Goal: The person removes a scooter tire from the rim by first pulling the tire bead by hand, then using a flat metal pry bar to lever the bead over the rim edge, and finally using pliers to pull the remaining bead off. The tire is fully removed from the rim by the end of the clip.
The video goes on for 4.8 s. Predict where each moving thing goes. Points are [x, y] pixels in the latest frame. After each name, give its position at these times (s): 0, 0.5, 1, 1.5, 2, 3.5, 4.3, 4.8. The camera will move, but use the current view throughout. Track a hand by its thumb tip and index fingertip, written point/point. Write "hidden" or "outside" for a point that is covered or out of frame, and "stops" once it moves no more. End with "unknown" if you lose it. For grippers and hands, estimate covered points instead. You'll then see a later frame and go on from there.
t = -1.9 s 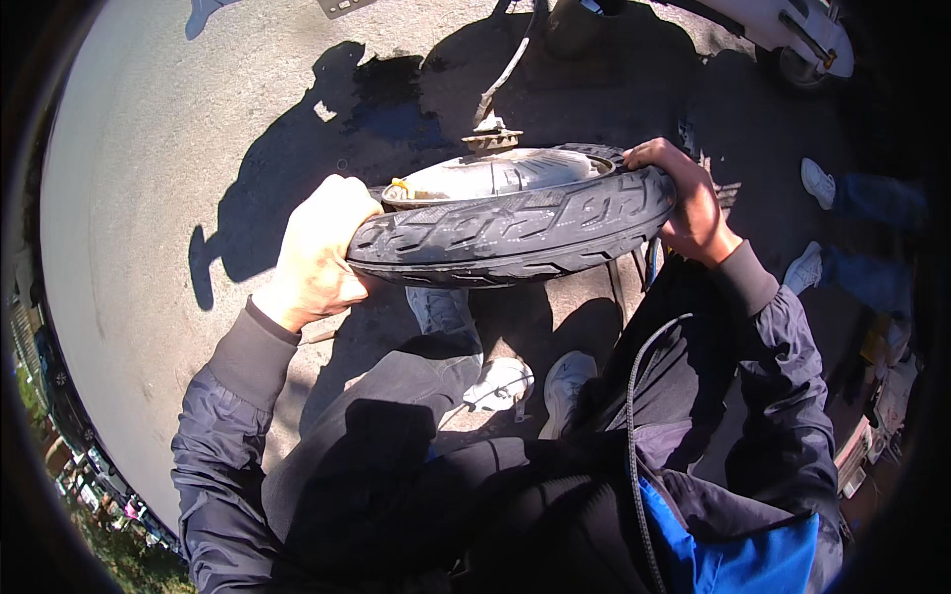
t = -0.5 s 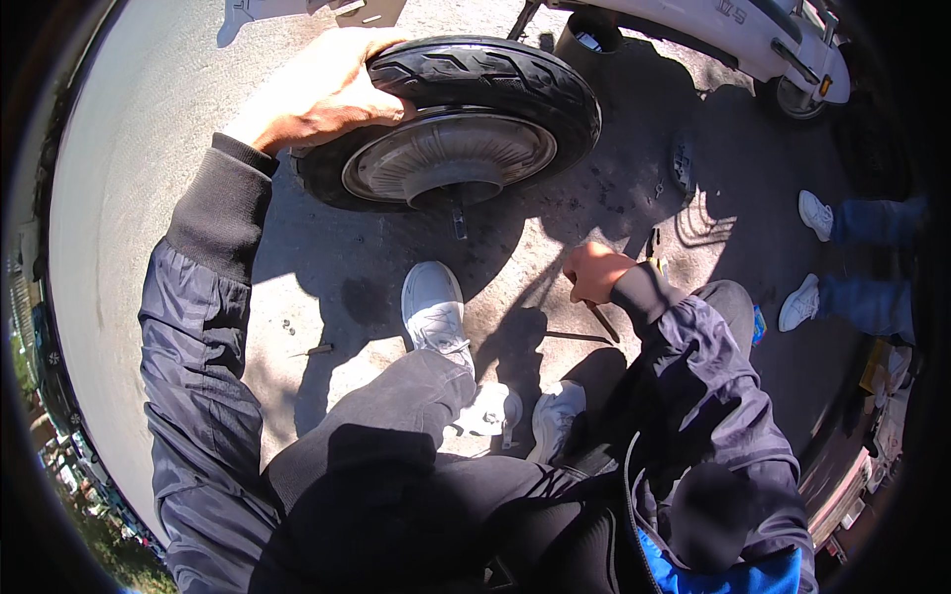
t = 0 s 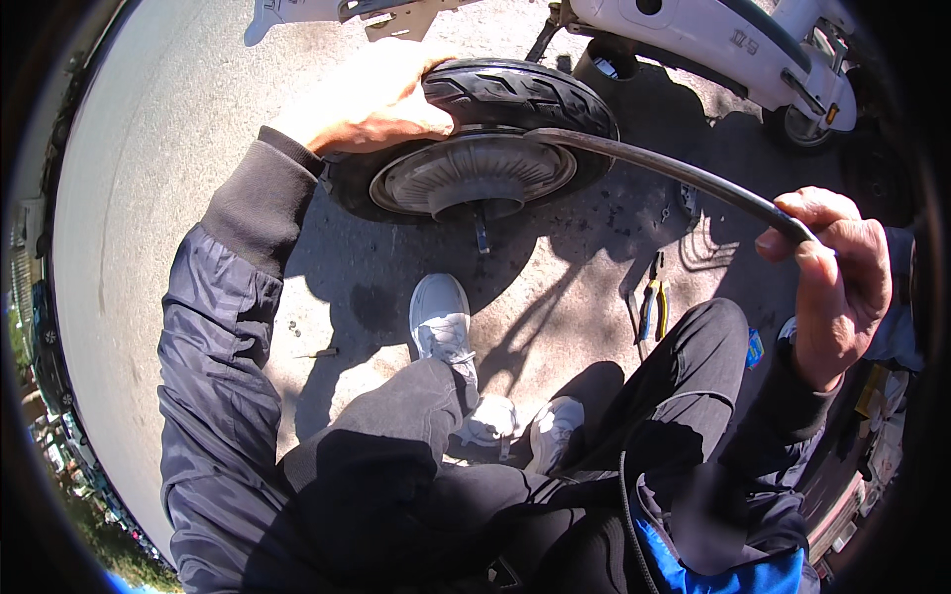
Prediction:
scooter wheel with black tire and silver hub: [473, 146] [473, 142] [465, 143] [471, 140] [471, 144] [472, 142] [499, 130] [509, 143]
flat metal pry bar: [698, 175] [787, 234] [614, 235] [600, 185] [627, 136] [603, 176] [644, 176] [673, 193]
left hand: [435, 122]/[447, 60] [449, 118]/[455, 55] [439, 122]/[443, 61] [449, 120]/[456, 56] [467, 119]/[465, 64] [374, 208]/[381, 140] [400, 189]/[404, 124] [398, 201]/[395, 160]
right hand: [801, 254]/[808, 238] [802, 162]/[743, 125] [612, 270]/[596, 247] [642, 252]/[612, 187] [664, 157]/[621, 131] [624, 204]/[601, 171] [673, 201]/[652, 178] [709, 211]/[679, 190]

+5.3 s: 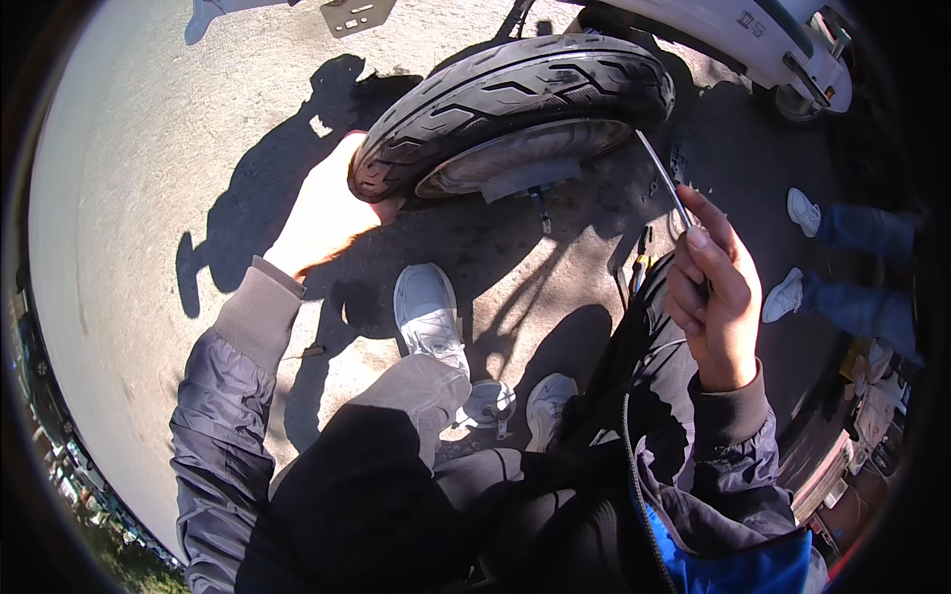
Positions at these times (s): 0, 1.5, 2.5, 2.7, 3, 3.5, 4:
scooter wheel with black tire and silver hub: [511, 123] [445, 135] [378, 138] [375, 145] [375, 151] [350, 136] [352, 127]
flat metal pry bar: [678, 202] [447, 234] [309, 234] [308, 238] [287, 242] [242, 204] [258, 199]
left hand: [397, 203]/[389, 149] [402, 162]/[363, 36] [341, 209]/[333, 237] [328, 216]/[325, 247] [307, 227]/[301, 255] [264, 186]/[264, 205] [272, 180]/[278, 198]
right hand: [699, 231]/[677, 193] [444, 325]/[474, 287] [332, 323]/[347, 308] [408, 313]/[431, 273] [496, 212]/[507, 136] [452, 180]/[463, 136] [442, 198]/[463, 142]

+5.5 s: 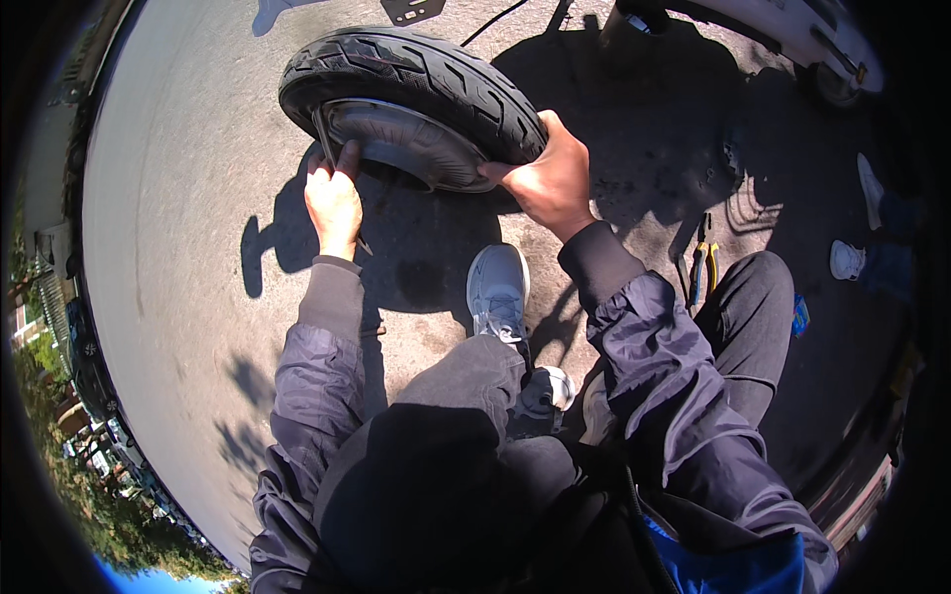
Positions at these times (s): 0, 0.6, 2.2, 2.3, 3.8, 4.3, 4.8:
scooter wheel with black tire and silver hub: [412, 113] [412, 107] [501, 87] [500, 85] [469, 79] [470, 83] [468, 88]
flat metal pry bar: [334, 175] [334, 173] [448, 166] [449, 166] [402, 150] stops
left hand: [349, 146]/[346, 149] [352, 142]/[373, 151] [461, 149]/[469, 136] [461, 147]/[470, 135] [409, 137]/[438, 155] [407, 147]/[437, 154] [400, 143]/[432, 162]
right hand: [488, 165]/[518, 130] [476, 162]/[517, 106] [597, 127]/[617, 49] [599, 128]/[623, 54] [558, 117]/[583, 75] [556, 132]/[584, 88] [558, 135]/[580, 88]

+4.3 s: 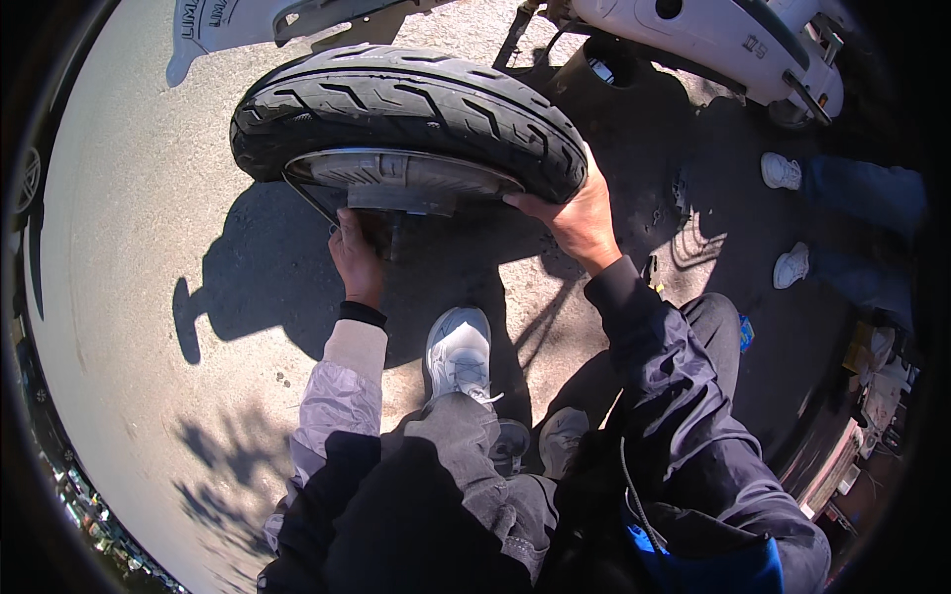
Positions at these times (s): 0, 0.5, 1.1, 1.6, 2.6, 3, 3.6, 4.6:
scooter wheel with black tire and silver hub: [409, 137] [407, 142] [405, 162] [429, 152] [459, 114] [456, 104] stops
flat metal pry bar: [333, 221] [335, 216] [335, 217] [357, 205] [378, 172] [381, 173] [380, 178] [389, 179]
flat metal pry bar: [633, 333] [633, 333] [633, 333] [633, 333] [633, 333] [633, 333] hidden [585, 228]
left hand: [339, 208]/[371, 210] [331, 203]/[365, 220] [387, 226]/[382, 227] [380, 220]/[373, 208] [370, 157]/[313, 80] [381, 156]/[307, 79] [374, 155]/[302, 86] [387, 156]/[304, 82]
right hand: [506, 200]/[538, 147] [507, 202]/[533, 146] [539, 188]/[542, 159] [558, 201]/[555, 161] [571, 176]/[575, 110] [557, 150]/[569, 108] [613, 300]/[620, 291] [590, 229]/[597, 219]

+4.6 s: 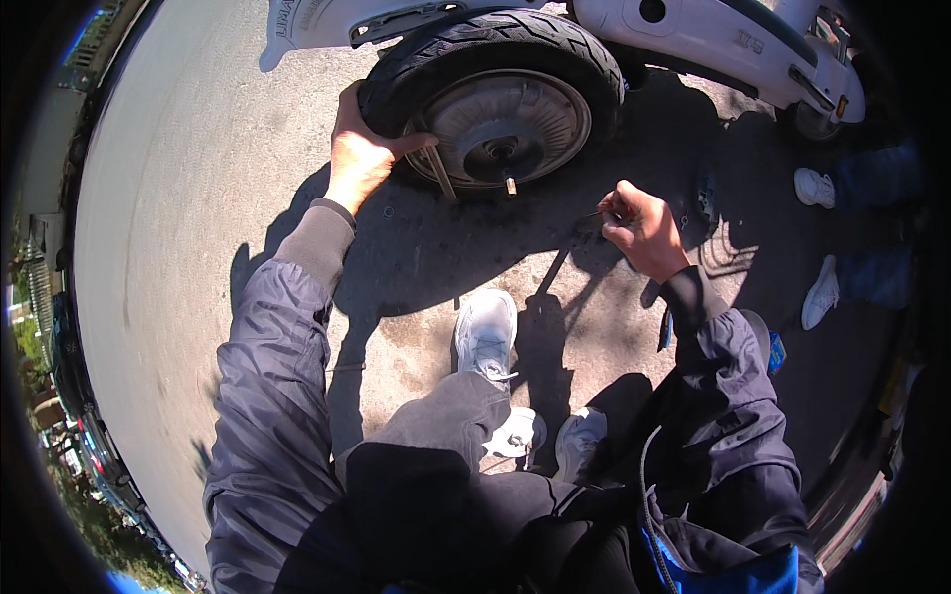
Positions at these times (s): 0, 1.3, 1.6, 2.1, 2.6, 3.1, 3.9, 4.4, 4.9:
flat metal pry bar: [603, 214] [663, 110] [672, 97] [663, 82] [614, 147] [569, 163] [638, 158] [652, 127] [654, 94]
right hand: [610, 219]/[617, 209] [682, 116]/[661, 109] [679, 96]/[658, 96] [679, 82]/[662, 82] [611, 155]/[607, 135] [553, 189]/[559, 169] [639, 190]/[638, 153] [665, 131]/[646, 121] [669, 95]/[650, 91]

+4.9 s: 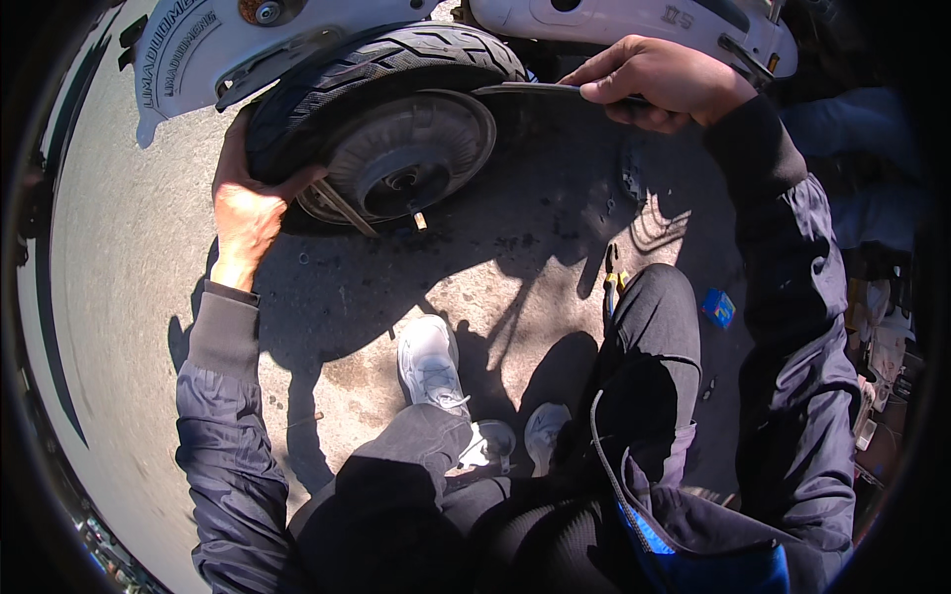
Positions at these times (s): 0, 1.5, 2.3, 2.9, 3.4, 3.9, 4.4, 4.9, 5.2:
flat metal pry bar: [571, 92] [456, 185] [565, 167] [569, 118] [570, 110] [565, 118] [469, 195] [547, 170] [563, 136]
left hand: [320, 169]/[257, 108] [319, 164]/[255, 104] [315, 160]/[257, 105] [328, 135]/[279, 85] [323, 135]/[281, 85] [326, 138]/[281, 81] [327, 141]/[277, 86] [328, 142]/[275, 84] [324, 142]/[280, 91]
right hand: [589, 92]/[564, 87] [438, 185]/[438, 196] [567, 183]/[552, 157] [575, 119]/[552, 111] [578, 108]/[554, 103] [563, 124]/[542, 117] [461, 182]/[458, 170] [548, 176]/[532, 156] [567, 137]/[546, 132]

